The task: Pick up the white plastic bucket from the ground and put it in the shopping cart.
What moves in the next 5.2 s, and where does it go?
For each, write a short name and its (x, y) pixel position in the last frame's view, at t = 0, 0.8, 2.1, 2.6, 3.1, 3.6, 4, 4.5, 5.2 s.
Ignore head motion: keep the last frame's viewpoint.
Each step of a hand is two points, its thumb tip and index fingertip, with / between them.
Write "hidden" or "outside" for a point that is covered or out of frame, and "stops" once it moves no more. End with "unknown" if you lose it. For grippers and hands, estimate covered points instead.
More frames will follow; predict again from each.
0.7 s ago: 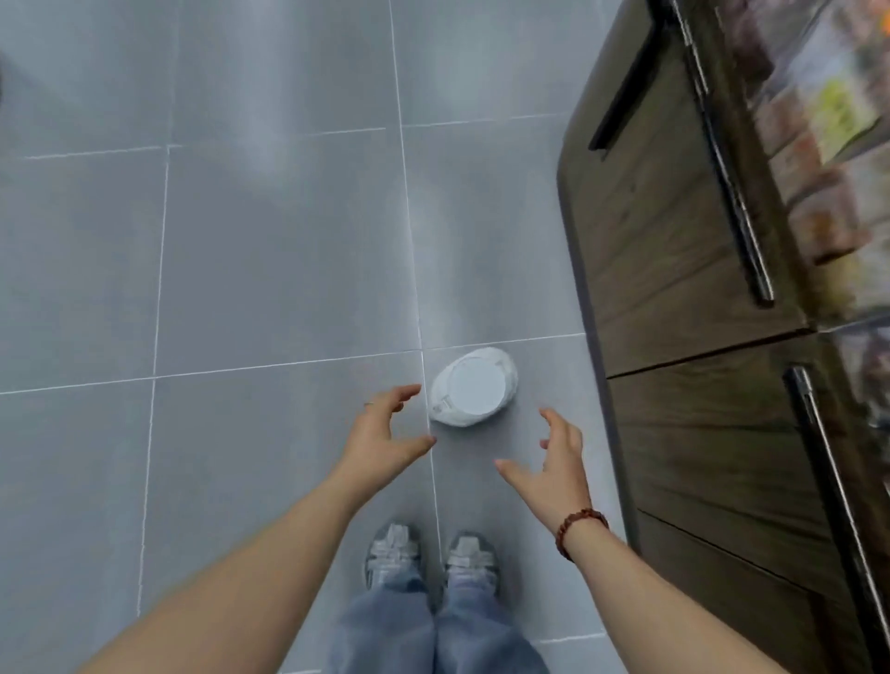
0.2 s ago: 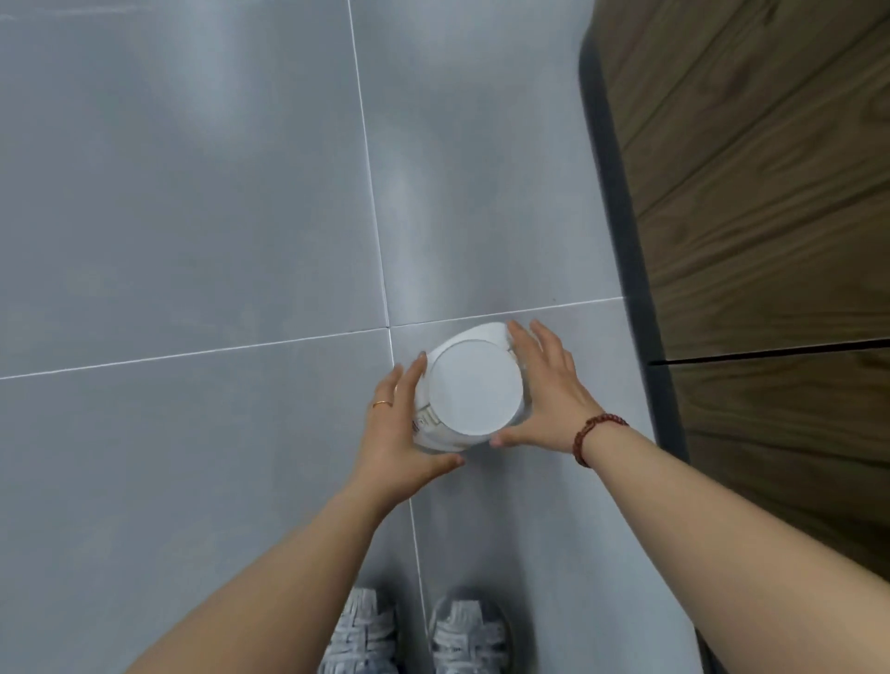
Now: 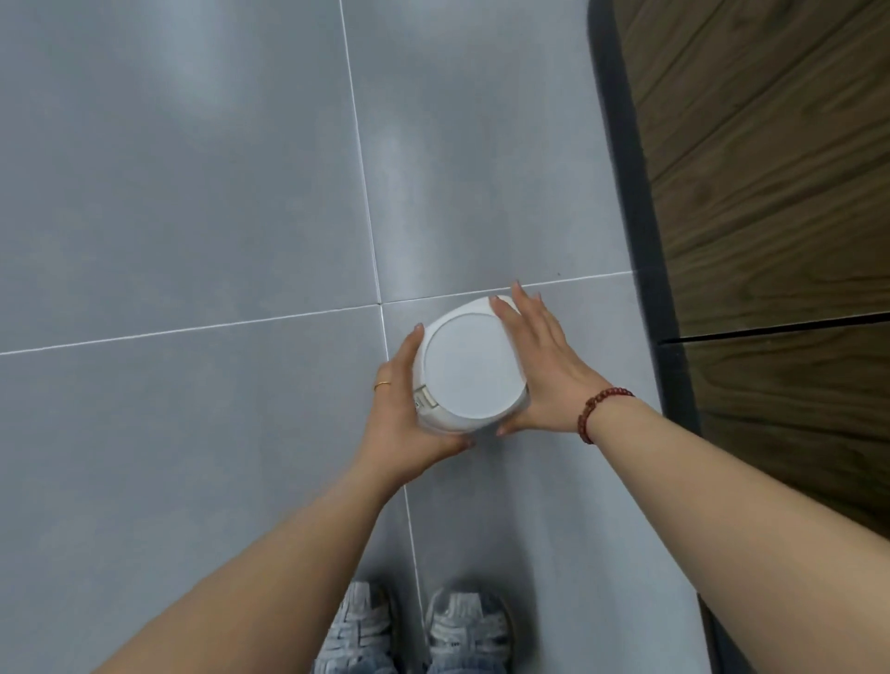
white plastic bucket: (470, 367) (408, 277) hidden hidden hidden hidden hidden hidden hidden
right hand: (492, 431)/(494, 296) (435, 573)/(506, 7) unknown

